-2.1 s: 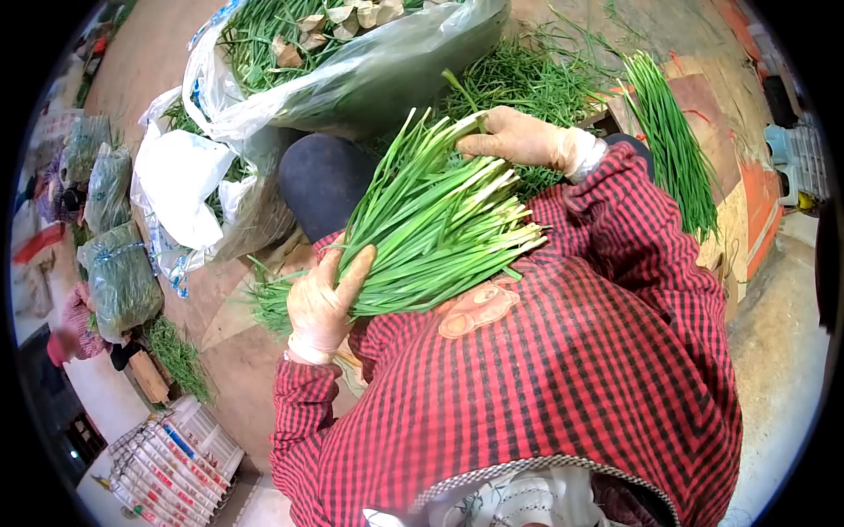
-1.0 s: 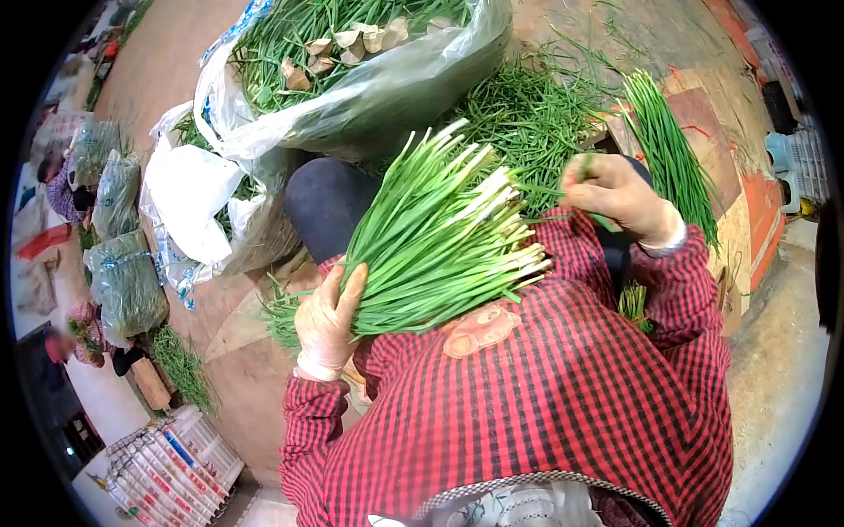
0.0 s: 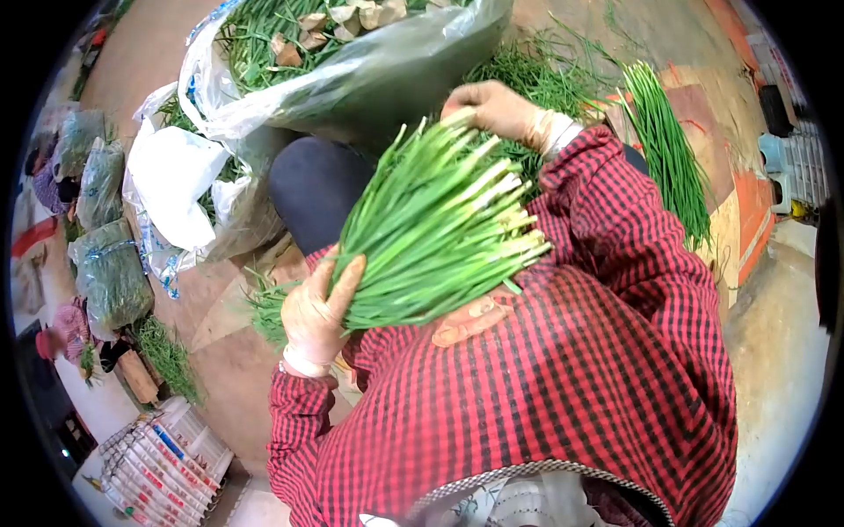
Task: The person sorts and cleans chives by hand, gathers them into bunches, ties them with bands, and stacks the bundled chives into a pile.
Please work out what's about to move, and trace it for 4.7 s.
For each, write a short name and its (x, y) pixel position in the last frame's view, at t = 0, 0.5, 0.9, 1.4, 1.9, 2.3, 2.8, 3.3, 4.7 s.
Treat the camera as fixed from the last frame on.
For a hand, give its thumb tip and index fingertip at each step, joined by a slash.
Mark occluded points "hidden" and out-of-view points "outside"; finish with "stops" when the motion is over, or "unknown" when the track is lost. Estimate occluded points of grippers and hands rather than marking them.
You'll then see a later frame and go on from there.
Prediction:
bunch of green chives: (422, 237) (408, 223) (406, 224) (408, 204) (445, 204) (423, 196) (366, 182) (366, 171) (370, 180)
left hand: (355, 298)/(362, 256) (354, 292)/(348, 246) (350, 293)/(348, 242) (365, 301)/(352, 237) (412, 320)/(415, 270) (390, 313)/(401, 289) (338, 296)/(353, 306) (333, 293)/(351, 301) (331, 332)/(351, 314)
right hand: (443, 120)/(444, 121) (502, 187)/(501, 192) (477, 200)/(470, 199) (586, 89)/(582, 95) (528, 61)/(504, 60) (534, 98)/(531, 74) (559, 97)/(543, 96) (467, 124)/(463, 108) (581, 71)/(571, 67)

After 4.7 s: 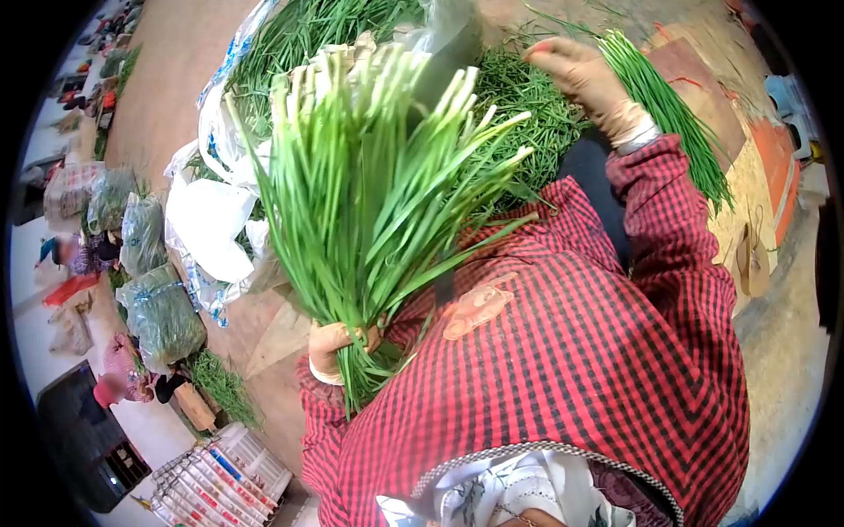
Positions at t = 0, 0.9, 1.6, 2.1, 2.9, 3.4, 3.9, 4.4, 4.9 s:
bunch of green chives: (363, 204) (351, 192) (313, 191) (430, 96) (520, 138) (481, 171) (487, 183) (501, 181) (497, 187)
left hand: (344, 335)/(363, 320) (366, 311)/(373, 269) (316, 317)/(342, 304) (436, 185)/(391, 128) (424, 134)/(457, 86) (401, 150)/(435, 103) (379, 157)/(431, 80) (399, 109)/(441, 77) (462, 114)/(461, 84)
right hand: (534, 59)/(527, 58) (464, 160)/(433, 144) (550, 33)/(543, 36) (487, 121)/(426, 102) (555, 186)/(536, 118) (513, 193)/(511, 129) (517, 167)/(527, 171) (470, 187)/(482, 88) (471, 190)/(485, 113)

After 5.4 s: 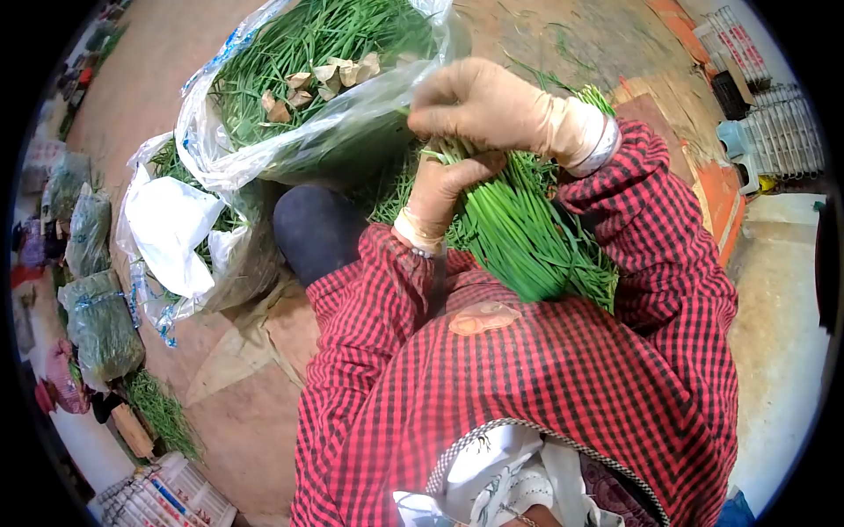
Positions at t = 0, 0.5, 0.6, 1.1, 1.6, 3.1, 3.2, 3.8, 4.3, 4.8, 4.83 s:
bunch of green chives: (512, 231) (517, 246) (517, 247) (354, 182) (338, 181) (323, 251) (341, 247) (562, 156) (633, 185) (620, 188) (618, 186)
left hand: (490, 160)/(486, 127) (447, 176)/(465, 149) (417, 160)/(452, 132) (192, 167)/(184, 123) (207, 180)/(190, 130) (154, 323)/(126, 291) (191, 296)/(161, 231) (498, 79)/(496, 37) (503, 110)/(498, 97) (621, 135)/(620, 120) (621, 132)/(618, 116)
right hand: (416, 128)/(417, 117) (427, 212)/(415, 160) (419, 205)/(394, 127) (550, 191)/(544, 166) (455, 254)/(450, 240) (513, 128)/(496, 62) (441, 229)/(427, 69) (616, 82)/(578, 57) (728, 172)/(709, 140) (668, 144)/(648, 115) (663, 144)/(644, 116)

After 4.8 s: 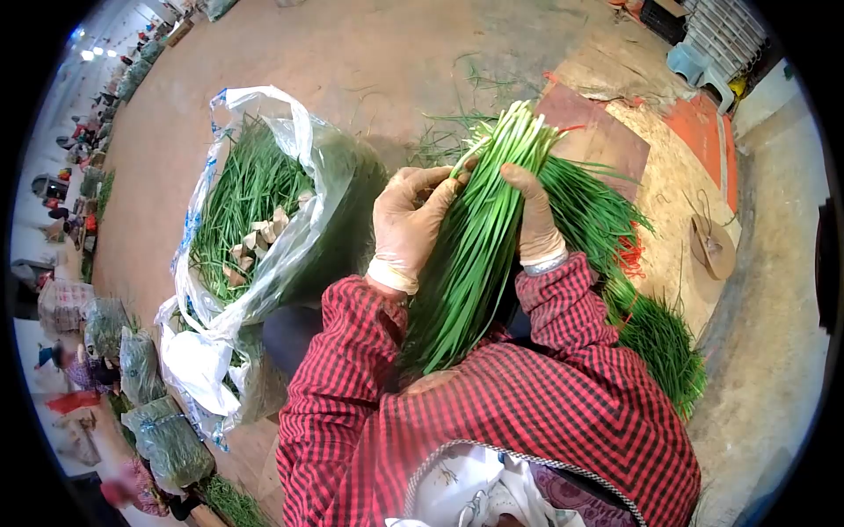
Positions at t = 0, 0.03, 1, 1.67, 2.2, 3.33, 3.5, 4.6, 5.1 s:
bunch of green chives: (475, 237) (471, 237) (434, 264) (428, 265) (575, 183) (534, 173) (531, 174) hidden hidden
crumpled brown paper strip: (260, 237) (260, 237) (260, 237) (260, 237) (260, 237) (260, 237) (260, 237) (253, 246) (280, 290)
left hand: (456, 188)/(453, 173) (453, 186)/(449, 171) (355, 153)/(361, 153) (367, 168)/(371, 172) (311, 183)/(299, 176) (513, 174)/(505, 162) (504, 191)/(495, 173) (252, 303)/(243, 307) (244, 323)/(221, 316)
right hand: (504, 166)/(481, 146) (498, 170)/(477, 151) (419, 223)/(399, 202) (410, 230)/(392, 207) (657, 78)/(603, 37) (509, 142)/(516, 116) (509, 140)/(516, 113) (269, 228)/(263, 226) (270, 245)/(268, 243)

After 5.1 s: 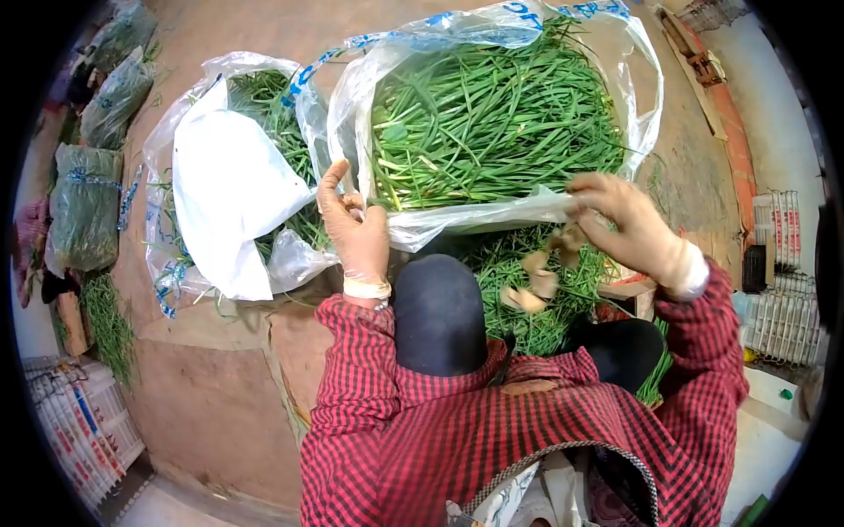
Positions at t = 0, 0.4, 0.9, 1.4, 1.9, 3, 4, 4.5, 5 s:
bunch of untrimmed green chives: hidden (483, 193) (482, 174) (492, 166) (491, 166) (498, 147) (757, 281) (680, 308) (636, 338)
crumpled brown paper strip: (541, 273) hidden hidden hidden hidden hidden hidden (520, 254) (520, 254)
left hand: (372, 208)/(343, 166) (380, 218)/(352, 169) (371, 212)/(340, 178) (366, 214)/(358, 175) (377, 205)/(368, 168) (443, 156)/(439, 137) (570, 120)/(532, 86) (702, 325)/(707, 286) (648, 355)/(650, 361)
right hand: (586, 221)/(577, 210) (431, 209)/(408, 173) (433, 176)/(420, 162) (443, 176)/(412, 133) (434, 175)/(419, 152) (442, 154)/(444, 92) unknown

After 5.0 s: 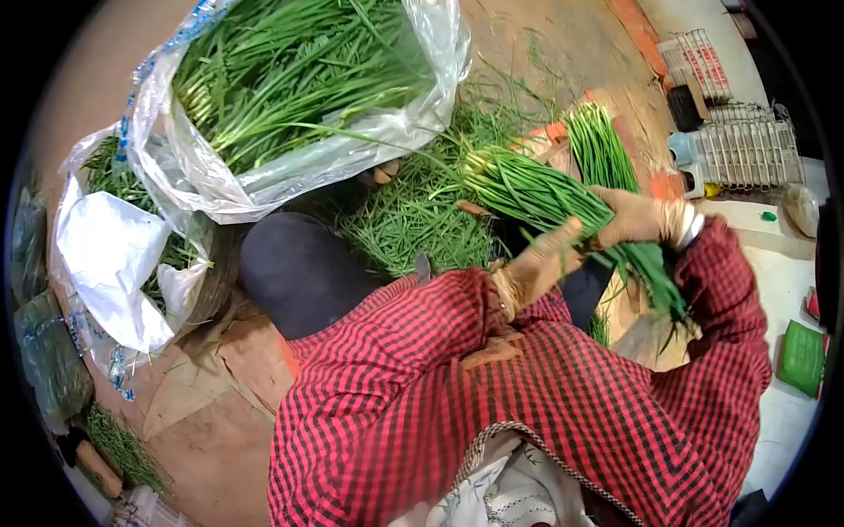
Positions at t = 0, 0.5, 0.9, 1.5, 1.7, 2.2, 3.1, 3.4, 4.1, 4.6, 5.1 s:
bunch of untrimmed green chives: (561, 204) (519, 195) (517, 201) (519, 133) (524, 137) (514, 207) (499, 256) (485, 266) (468, 273) (417, 267) (385, 252)
left hand: (574, 216)/(588, 222) (587, 188)/(597, 197) (620, 232)/(613, 230) (555, 195)/(564, 201) (537, 175)/(550, 193) (533, 214)/(538, 217) (481, 397)/(465, 346) (481, 396)/(471, 336) (460, 410)/(445, 348) (440, 386)/(427, 342) (408, 381)/(391, 348)
right hand: (597, 252)/(574, 205) (547, 206)/(553, 189) (550, 228)/(541, 204) (574, 142)/(562, 120) (584, 166)/(582, 144) (533, 267)/(537, 233) (600, 120)/(558, 101) (543, 129)/(523, 123) (603, 95)/(589, 95) (470, 209)/(475, 159) (499, 188)/(502, 177)

